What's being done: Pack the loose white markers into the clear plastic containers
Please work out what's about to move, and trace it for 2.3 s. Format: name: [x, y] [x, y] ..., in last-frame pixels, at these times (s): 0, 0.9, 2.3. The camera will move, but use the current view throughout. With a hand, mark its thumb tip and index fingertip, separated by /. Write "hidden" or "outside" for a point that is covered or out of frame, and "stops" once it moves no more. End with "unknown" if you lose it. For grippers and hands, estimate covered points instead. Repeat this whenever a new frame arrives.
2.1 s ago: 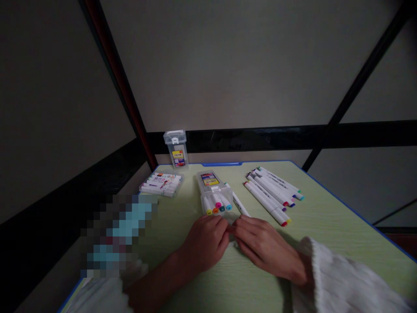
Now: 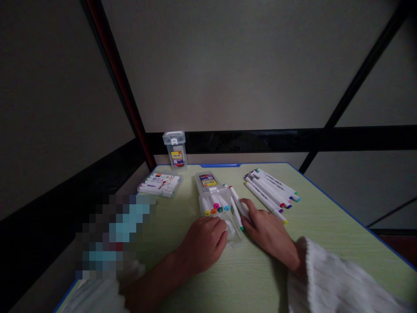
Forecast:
white marker with red caps: [242, 207] [228, 207] [224, 227]
white marker with green caps: [237, 214] [233, 204] [233, 204]
left hand: [224, 232]/[224, 238] [225, 231]/[230, 221] [222, 232]/[206, 199]
right hand: [246, 216]/[241, 204] [237, 225]/[231, 207] [230, 249]/[220, 231]

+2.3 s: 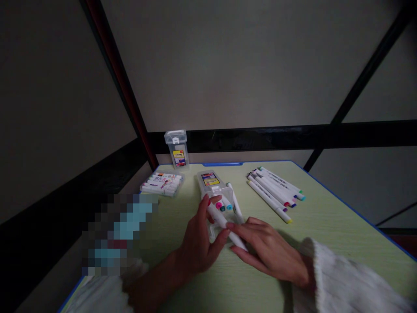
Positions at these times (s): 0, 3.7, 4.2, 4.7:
white marker with red caps: [226, 226] [229, 245] [230, 243] [231, 242]
right hand: [233, 248]/[222, 230] [239, 250]/[230, 238] [240, 246]/[232, 234] [242, 240]/[233, 232]

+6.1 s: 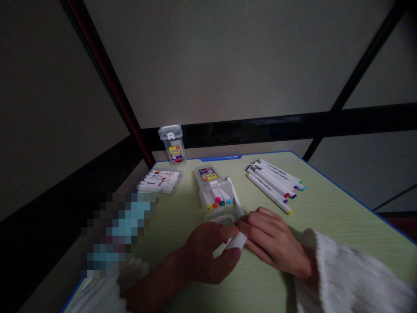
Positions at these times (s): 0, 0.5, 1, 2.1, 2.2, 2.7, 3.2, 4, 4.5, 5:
left hand: [237, 253]/[250, 247] [236, 253]/[253, 251] [234, 250]/[244, 250] [233, 253]/[242, 251] [233, 254]/[242, 252] [234, 253]/[243, 249] [235, 254]/[243, 250] [242, 254]/[242, 252] stops
right hand: [242, 238]/[235, 233] [242, 236]/[235, 233] [241, 236]/[234, 233] [240, 235]/[234, 233] [240, 234]/[234, 233] [239, 236]/[235, 235] [239, 234]/[234, 235] [237, 236]/[239, 240] stops

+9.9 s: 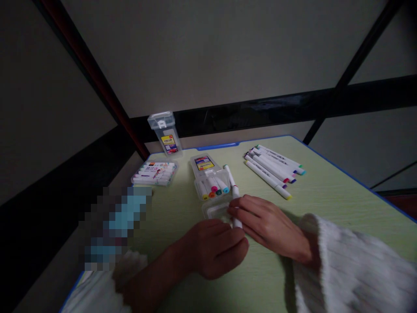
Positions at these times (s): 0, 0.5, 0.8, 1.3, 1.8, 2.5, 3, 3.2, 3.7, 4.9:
white marker with red caps: [237, 223] [235, 218] [233, 216] [233, 216] [232, 218] [235, 221] [243, 235] [242, 235] [225, 226] [224, 214]
left hand: [246, 251]/[245, 249] [239, 234]/[242, 231] [241, 233]/[236, 225] [246, 237]/[234, 230] [238, 229]/[231, 224] [239, 235]/[229, 226] [243, 252]/[247, 242] [240, 262]/[248, 247] [234, 248]/[237, 241] [231, 231]/[234, 222]
right hand: [234, 222]/[229, 220] [236, 223]/[227, 219] [235, 223]/[227, 216] [235, 222]/[228, 219] [240, 214]/[232, 211] [249, 201]/[241, 200] [250, 205]/[235, 205] [252, 200]/[234, 194] [235, 213]/[235, 220] [240, 244]/[241, 250]

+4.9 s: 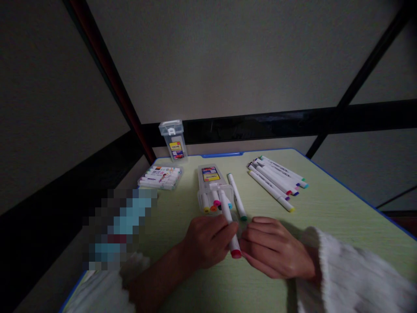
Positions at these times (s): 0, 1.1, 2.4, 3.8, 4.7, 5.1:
left hand: [235, 238]/[237, 229] [233, 234]/[240, 225] [227, 227]/[237, 227] [233, 234]/[239, 226] stops
right hand: [243, 251]/[243, 258] [239, 247]/[243, 250] [234, 248]/[244, 250] [232, 247]/[240, 253] stops

